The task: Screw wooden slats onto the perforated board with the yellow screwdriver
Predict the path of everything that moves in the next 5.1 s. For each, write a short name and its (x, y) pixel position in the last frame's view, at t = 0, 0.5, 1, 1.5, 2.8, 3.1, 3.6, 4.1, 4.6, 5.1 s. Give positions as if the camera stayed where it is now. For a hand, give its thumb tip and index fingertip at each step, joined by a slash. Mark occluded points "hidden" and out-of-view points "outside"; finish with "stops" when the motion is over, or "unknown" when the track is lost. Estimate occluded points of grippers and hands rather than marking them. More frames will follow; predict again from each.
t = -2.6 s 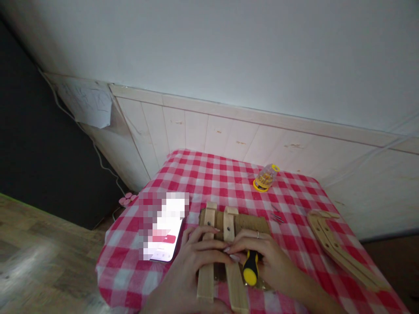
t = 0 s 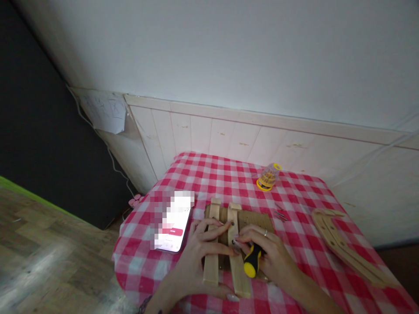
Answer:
yellow and black screwdriver: (253, 259) (260, 264) (255, 265) (249, 264) (249, 269) (245, 269) (248, 267) (251, 253) (243, 241) (243, 235)
left hand: (238, 300)/(238, 254) (236, 306)/(236, 260) (230, 276)/(234, 257) (236, 288)/(238, 255) (236, 308)/(237, 257) (235, 307)/(237, 258) (237, 312)/(237, 257) (234, 303)/(235, 254) (238, 298)/(224, 236) (236, 300)/(237, 251)
right hand: (240, 238)/(236, 248) (247, 239)/(242, 241) (241, 259)/(230, 246) (242, 243)/(234, 250) (244, 240)/(233, 248) (243, 240)/(231, 248) (245, 243)/(232, 249) (250, 240)/(238, 247) (245, 235)/(230, 240) (239, 236)/(229, 233)

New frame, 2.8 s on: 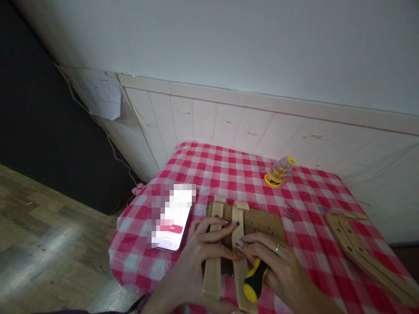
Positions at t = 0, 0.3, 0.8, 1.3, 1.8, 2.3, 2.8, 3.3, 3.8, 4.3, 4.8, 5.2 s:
yellow and black screwdriver: (256, 278) (252, 278) (255, 276) (258, 259) (249, 243) (249, 236) (271, 240) (272, 217) (268, 218) (258, 219) stops
left hand: outside/(241, 261) outside/(242, 262) outside/(243, 262) (238, 312)/(239, 257) (243, 311)/(228, 238) (240, 310)/(242, 255) outside/(246, 248) (244, 301)/(245, 251) (245, 298)/(247, 255) (245, 304)/(247, 255) (247, 308)/(246, 256) (246, 310)/(246, 256)
right hand: (251, 245)/(238, 252) (250, 244)/(235, 251) (252, 247)/(237, 253) (257, 243)/(243, 251) (251, 236)/(234, 241) (244, 236)/(233, 233) (243, 235)/(259, 243) (243, 201)/(259, 233) (234, 204)/(248, 236) (229, 202)/(243, 235) (223, 205)/(239, 236) (227, 203)/(244, 236)

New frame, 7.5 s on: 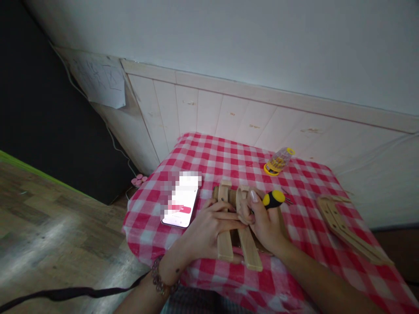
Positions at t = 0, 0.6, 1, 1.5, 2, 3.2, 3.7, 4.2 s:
yellow and black screwdriver: (269, 201) (266, 200) (265, 201) (263, 200) (262, 200) (265, 202) (268, 207) (260, 210)
left hand: (252, 263)/(249, 230) (247, 256)/(250, 231) (243, 242)/(251, 231) (245, 246)/(249, 231) (242, 247)/(250, 230) (241, 248)/(249, 228) (241, 247)/(249, 229) (245, 244)/(251, 231)
right hand: (250, 188)/(252, 210) (243, 188)/(248, 211) (242, 189)/(248, 213) (268, 188)/(249, 199) (272, 192)/(251, 198) (281, 189)/(255, 197) (284, 200)/(258, 198) (271, 200)/(244, 214)

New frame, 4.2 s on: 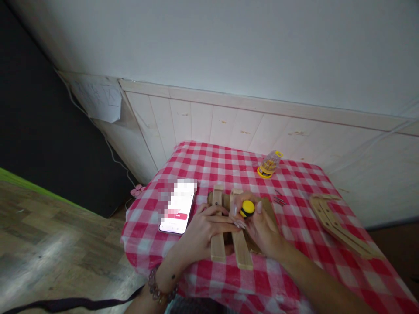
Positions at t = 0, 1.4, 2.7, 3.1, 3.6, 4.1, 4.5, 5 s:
yellow and black screwdriver: (246, 210) (249, 203) (251, 211) (253, 207) (248, 207) (252, 204) stops
left hand: (239, 246)/(245, 233) (237, 278)/(247, 238) (243, 265)/(245, 233) (242, 264)/(246, 233) (243, 259)/(246, 234) stops
right hand: (255, 200)/(233, 215) (249, 205)/(233, 197) (263, 207)/(231, 210) (262, 199)/(242, 213) (249, 209)/(236, 212) (251, 205)/(241, 210) (259, 200)/(239, 206) (257, 205)/(243, 219)

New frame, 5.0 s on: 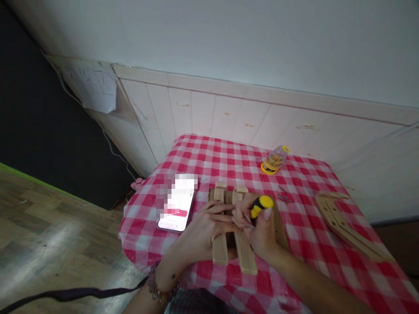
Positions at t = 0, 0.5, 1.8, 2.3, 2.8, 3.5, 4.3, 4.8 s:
yellow and black screwdriver: (259, 208) (256, 207) (257, 199) (254, 205) (256, 206) (269, 183) (252, 204) (252, 204)
small metal screw: hidden hidden hidden (239, 223) (240, 223) (241, 221) (251, 216) (258, 213)
right hand: (267, 207)/(248, 219) (258, 212)/(244, 221) (275, 191)/(246, 213) (268, 197)/(244, 212) (266, 200)/(242, 208) (263, 180)/(259, 193) (233, 213)/(242, 218) (267, 209)/(261, 217)

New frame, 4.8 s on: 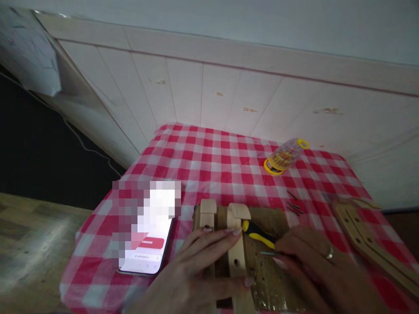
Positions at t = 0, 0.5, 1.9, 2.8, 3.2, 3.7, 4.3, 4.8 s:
small metal screw: (266, 254) (255, 261) hidden hidden hidden hidden hidden hidden
left hand: outside/(251, 285) (228, 291)/(251, 286) (231, 286)/(250, 281) (231, 289)/(229, 266) (239, 296)/(228, 270) (234, 289)/(229, 274) (231, 285)/(218, 288) (232, 289)/(220, 289)
right hand: (283, 254)/(270, 257) (275, 260)/(251, 266) (239, 269)/(237, 263) (235, 264)/(236, 271) (237, 270)/(236, 270) (242, 261)/(237, 262) (235, 252)/(231, 260) (236, 265)/(235, 254)

